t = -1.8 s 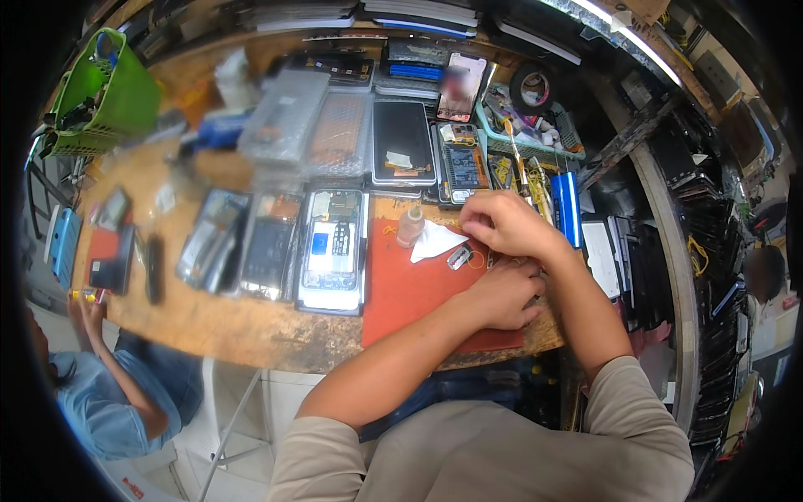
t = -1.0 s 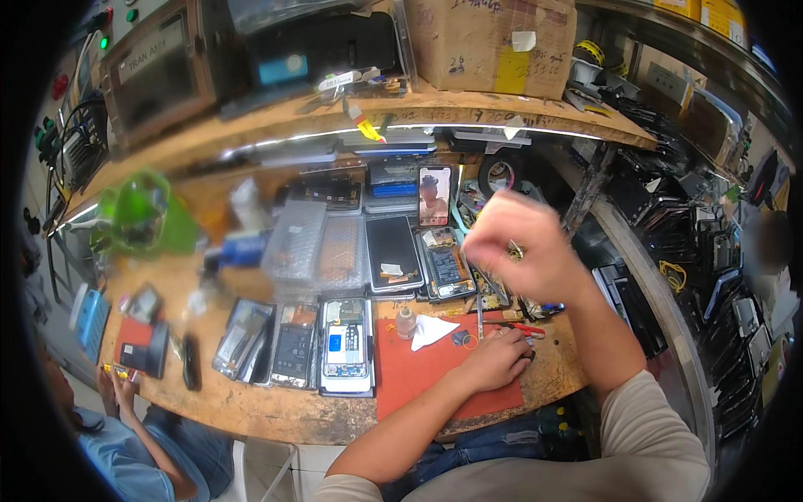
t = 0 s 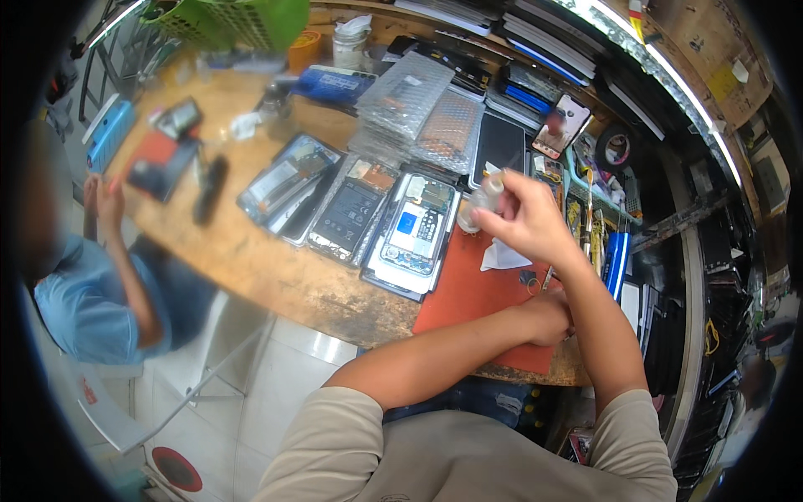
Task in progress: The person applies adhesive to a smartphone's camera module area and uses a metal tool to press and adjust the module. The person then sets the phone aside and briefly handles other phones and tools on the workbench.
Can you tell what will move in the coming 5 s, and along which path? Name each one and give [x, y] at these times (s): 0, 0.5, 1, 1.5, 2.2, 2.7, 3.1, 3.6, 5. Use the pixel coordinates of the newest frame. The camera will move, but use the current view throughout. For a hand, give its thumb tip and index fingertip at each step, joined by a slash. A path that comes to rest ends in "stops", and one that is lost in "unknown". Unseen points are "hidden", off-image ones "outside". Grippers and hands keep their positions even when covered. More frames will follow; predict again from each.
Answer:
small clear dropper bottle: [481, 203] [391, 153] [319, 118] stops
red snips: hidden hidden hidden hidden [563, 289] [577, 302] stops
left hand: [569, 329]/[580, 317] [570, 328]/[582, 324] [595, 319]/[603, 303] [568, 319]/[578, 308] [454, 227]/[460, 225] [334, 317]/[335, 315] [368, 285]/[363, 274] [419, 264]/[389, 216] [285, 218]/[279, 215]
right hand: [472, 220]/[486, 200] [315, 124]/[327, 101] [362, 175]/[372, 162] [513, 265]/[518, 257] [572, 299]/[574, 288] [519, 279]/[519, 257] [543, 264]/[550, 259] [553, 256]/[563, 239] [516, 287]/[520, 277]

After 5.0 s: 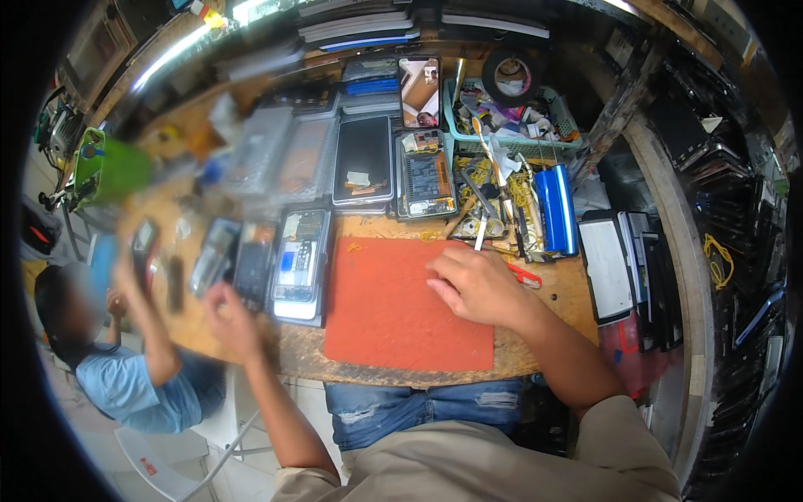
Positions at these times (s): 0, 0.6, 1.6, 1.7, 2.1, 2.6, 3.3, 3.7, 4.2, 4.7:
left hand: [225, 288]/[224, 287] [240, 288]/[242, 292] [219, 206]/[208, 203] [227, 193]/[214, 189] [222, 183]/[209, 187] [271, 152]/[240, 136] [273, 168]/[237, 140] [306, 206]/[309, 173] [297, 190]/[299, 172] [227, 294]/[228, 298]
right hand: [435, 280]/[437, 268] [505, 169]/[513, 165] [512, 321]/[509, 320] [512, 322]/[511, 321] [494, 330]/[496, 330] [487, 331]/[490, 334] [481, 340]/[484, 337] stops

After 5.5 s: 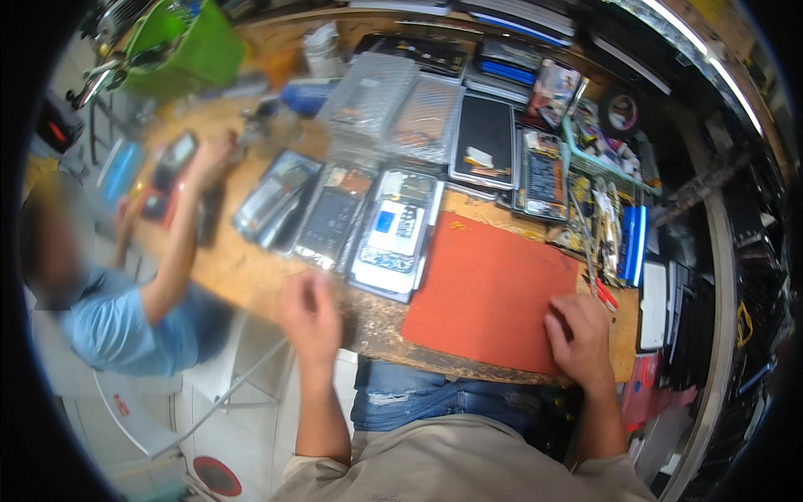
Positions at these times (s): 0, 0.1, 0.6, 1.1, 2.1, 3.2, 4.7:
opened phone with blue sticker: [395, 227] [395, 227] [392, 213] [305, 203] [378, 215] [355, 214] [378, 218]
white phone screen panel: [381, 279] [381, 279] [381, 279] [381, 279] [402, 234] [365, 235] [367, 278]
left hand: [321, 273]/[321, 276] [361, 275]/[345, 260] [400, 249]/[361, 215] [311, 242]/[278, 221] [393, 267]/[360, 218] [362, 269]/[334, 200] [341, 219]/[309, 185]
right hand: [553, 317]/[558, 300] [541, 328]/[546, 312] [540, 327]/[544, 312] [535, 329]/[540, 314] [528, 331]/[535, 315] [532, 331]/[539, 315] [535, 329]/[540, 314]

